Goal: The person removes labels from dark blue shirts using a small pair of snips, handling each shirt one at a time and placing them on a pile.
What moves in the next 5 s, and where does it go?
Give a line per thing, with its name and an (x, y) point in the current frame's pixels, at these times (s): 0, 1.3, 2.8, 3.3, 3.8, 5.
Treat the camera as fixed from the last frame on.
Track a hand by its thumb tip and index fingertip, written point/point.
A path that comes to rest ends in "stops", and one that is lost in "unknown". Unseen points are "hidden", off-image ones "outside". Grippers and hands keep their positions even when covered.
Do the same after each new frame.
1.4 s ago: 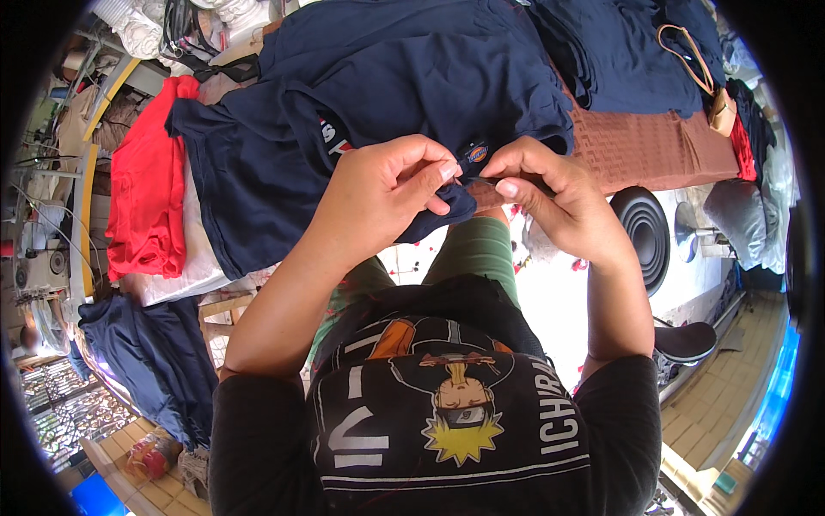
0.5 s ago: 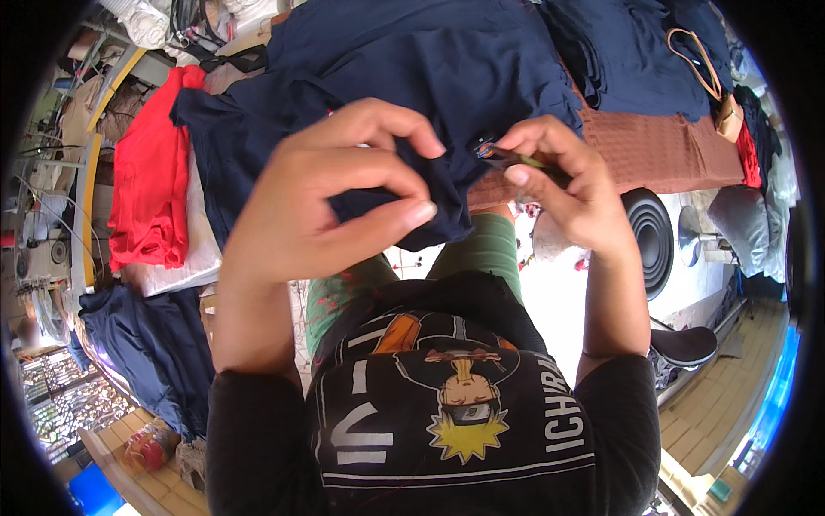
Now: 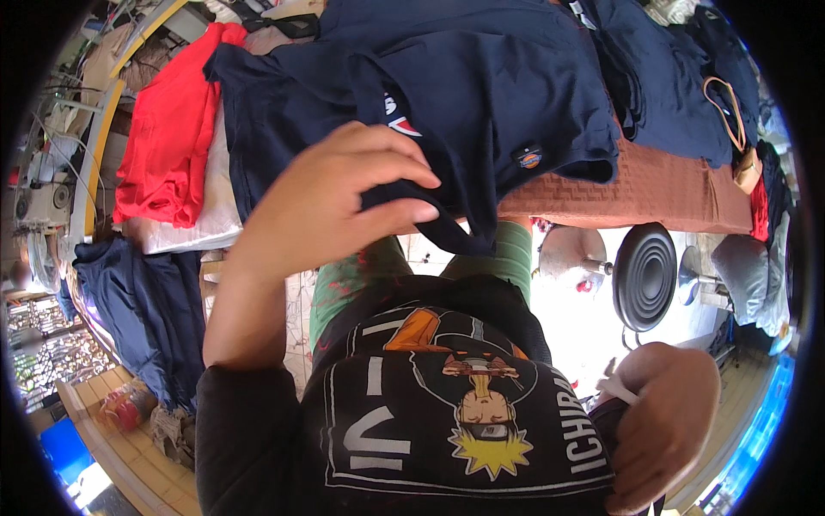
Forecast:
dark blue shirt with logo: (412, 116) (431, 127) (433, 123) (433, 124) (426, 123) (410, 115)
left hand: (432, 204)/(432, 182) (423, 207)/(424, 184) (363, 272)/(370, 255) (363, 236)/(359, 234) (319, 192)/(329, 165) (293, 438)/(309, 441)
right hand: (623, 508)/outside (493, 209)/(488, 180) (497, 200)/(488, 179) (496, 204)/(489, 181) (499, 206)/(493, 183) (496, 198)/(490, 183)

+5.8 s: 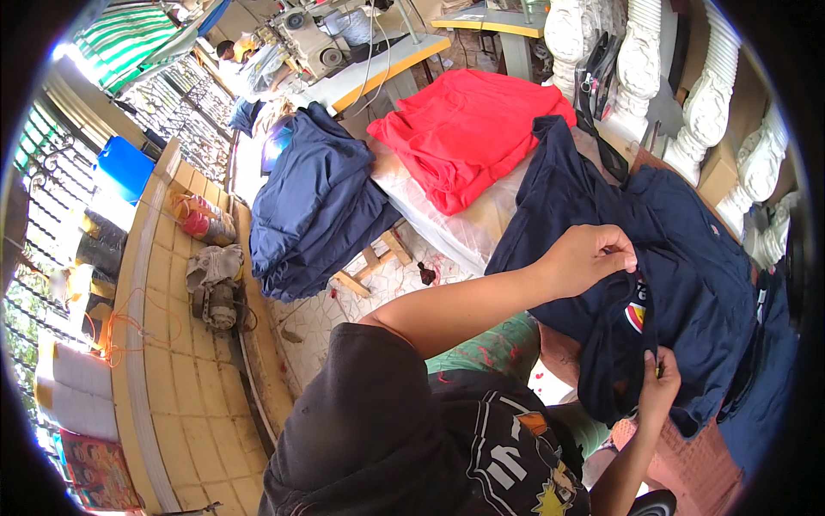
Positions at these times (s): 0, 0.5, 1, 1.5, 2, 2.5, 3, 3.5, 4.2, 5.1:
small yellow-green thread snips: (659, 366) (696, 432) (671, 411) (641, 387) (640, 390) (641, 391) (642, 389) (645, 384) (655, 375) (650, 373)
dark blue shirt with logo: (625, 277) (629, 307) (651, 313) (636, 316) (635, 314) (630, 317) (639, 317) stops
left hand: (628, 262)/(628, 261) (575, 403)/(579, 395) (628, 328)/(643, 311) (614, 358)/(629, 349) (635, 356)/(636, 351) (571, 280)/(579, 271) (620, 350)/(631, 346) (624, 354)/(634, 342) (628, 343)/(630, 343) (633, 346)/(634, 342)
right hand: (650, 353)/(652, 353) (686, 427)/(696, 413) (642, 496)/(635, 490) (629, 376)/(640, 362) (629, 380)/(639, 365) (632, 383)/(643, 368) (634, 381)/(644, 369) (631, 375)/(640, 374) (643, 378)/(656, 363) (643, 372)/(650, 366)

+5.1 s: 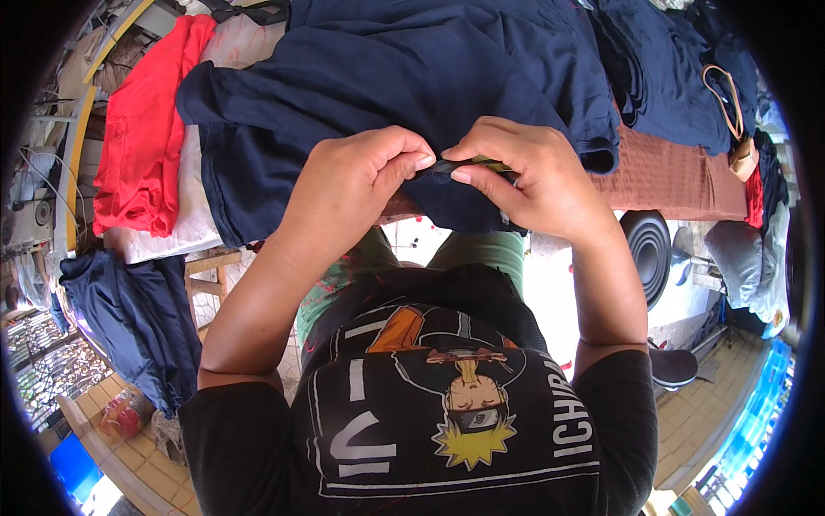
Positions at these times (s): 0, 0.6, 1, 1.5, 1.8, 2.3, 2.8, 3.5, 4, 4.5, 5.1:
small yellow-green thread snips: (474, 165) (547, 161) (501, 140) (490, 155) (505, 148) (488, 163) (501, 167) (469, 175) (550, 141) (490, 143) (512, 107)
dark blue shirt with logo: (400, 119) (399, 123) (402, 115) (402, 111) (405, 112) (403, 113) (404, 111) (403, 115) (374, 133) (385, 128) (386, 128)
left hand: (418, 158)/(418, 150) (388, 200)/(399, 175) (425, 168)/(431, 137) (430, 163)/(443, 138) (444, 166)/(455, 145) (441, 161)/(446, 152) (434, 144)/(439, 146) (438, 141)/(437, 149) (252, 292)/(266, 260) (385, 205)/(372, 194) (396, 215)/(396, 201)
right hand: (462, 173)/(465, 158) (524, 175)/(522, 135) (460, 155)/(460, 147) (453, 165)/(454, 159) (468, 163)/(460, 164) (471, 166)/(479, 149) (494, 175)/(494, 151) (479, 186)/(475, 164) (529, 146)/(535, 109) (474, 143)/(474, 124) (491, 110)/(495, 93)

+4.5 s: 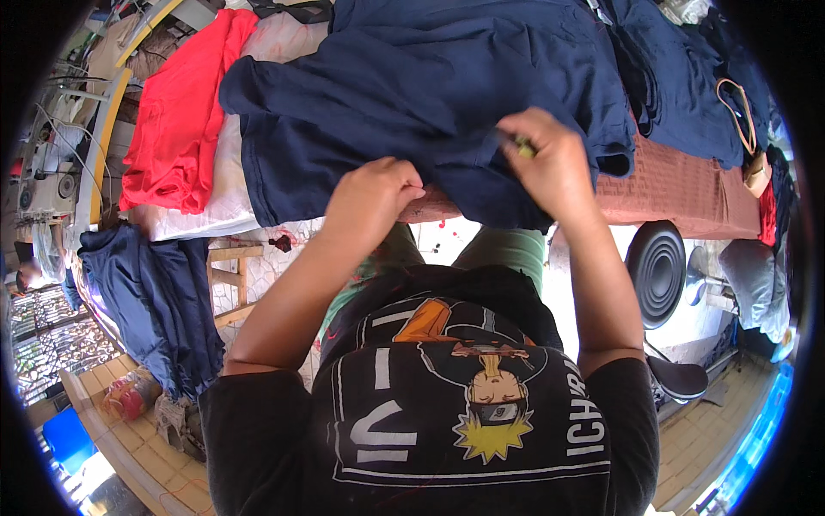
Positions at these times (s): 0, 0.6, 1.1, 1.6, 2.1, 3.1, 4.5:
small yellow-green thread snips: (518, 143) (539, 112) (526, 122) (570, 96) (618, 111) hidden hidden
dark blue shirt with logo: (425, 123) (426, 123) (431, 120) (449, 96) (456, 89) (469, 116) (433, 47)
left hand: (420, 195)/(408, 184) (428, 206)/(429, 193) (456, 205)/(434, 150) (446, 140)/(477, 127) (306, 13)/(312, 14) (231, 129)/(233, 135) outside
right hand: (504, 143)/(504, 126) (520, 115)/(524, 99) (503, 122)/(516, 111) (534, 93)/(533, 97) (590, 87)/(570, 80) (671, 172)/(656, 155) (691, 6)/(697, 30)

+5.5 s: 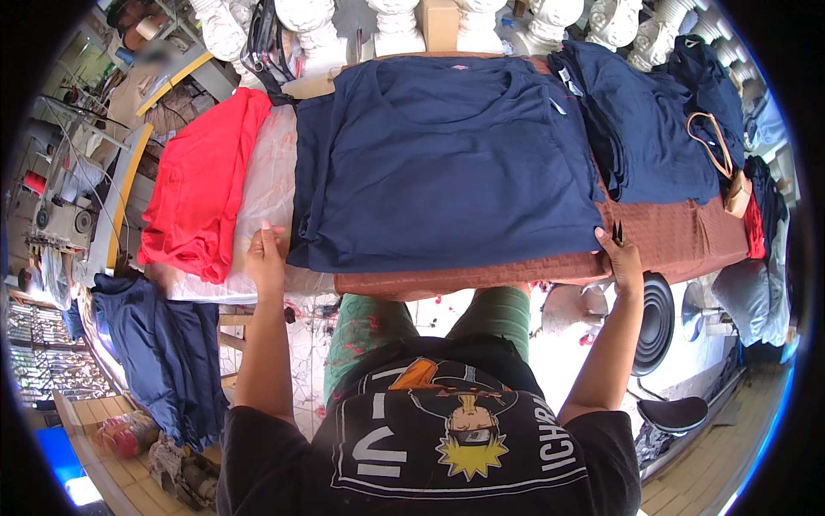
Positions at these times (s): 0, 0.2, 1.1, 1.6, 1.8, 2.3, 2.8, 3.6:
small yellow-green thread snips: (617, 236) (617, 233) (570, 135) (492, 36) (143, 94) (248, 56) (360, 104) (484, 183)
dark blue shirt with logo: (451, 178) (440, 176) (456, 159) (229, 291) (74, 403) (152, 352) (154, 334) (154, 334)
dark blue shirt: (454, 64) (454, 64) (454, 64) (454, 64) (454, 64) (454, 64) (454, 64) (480, 109)
left hand: (263, 224)/(278, 232) (265, 226)/(280, 227) (296, 185)/(311, 177) (80, 294)/(86, 277) unknown
right hand: (598, 229)/(600, 249) (599, 228)/(600, 236) (662, 174)/(652, 190) outside (102, 91)/(104, 92) (221, 104)/(239, 88) (657, 110)/(642, 102) (442, 199)/(462, 153)

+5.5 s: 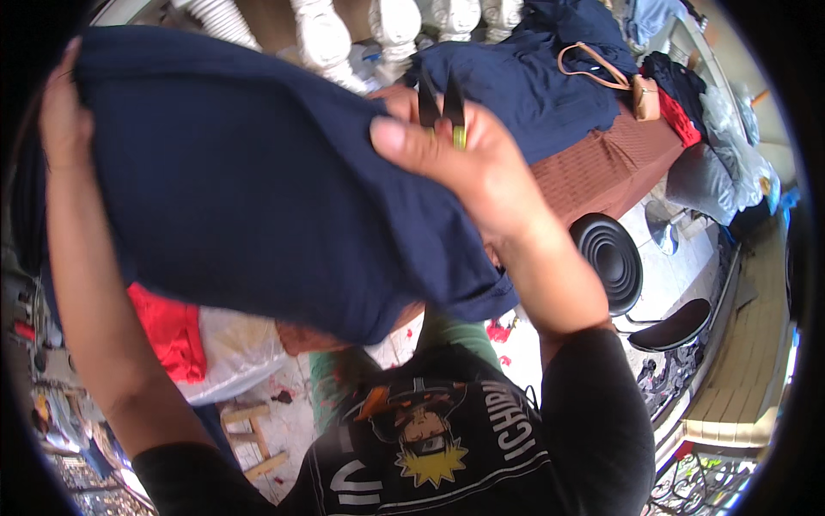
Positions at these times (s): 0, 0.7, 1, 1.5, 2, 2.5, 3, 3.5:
small yellow-green thread snips: (442, 116) (576, 173) (582, 171) (549, 171) (563, 168) (541, 172) (401, 275) (501, 203)
dark blue shirt: (271, 187) (374, 234) (375, 240) (372, 231) (379, 227) (364, 207) (349, 199) (365, 201)
left hand: (97, 33)/(95, 42) (428, 304)/(447, 277) (427, 311)/(437, 292) (431, 311)/(433, 297) (428, 315)/(430, 304) (359, 252)/(360, 244) (370, 265)/(365, 254) (283, 248)/(281, 237)
right hand: (364, 135)/(367, 146) (552, 163)/(549, 160) (554, 166)/(550, 162) (521, 166)/(519, 164) (535, 161)/(532, 158) (509, 168)/(509, 168) (390, 281)/(391, 246) (493, 222)/(488, 191)

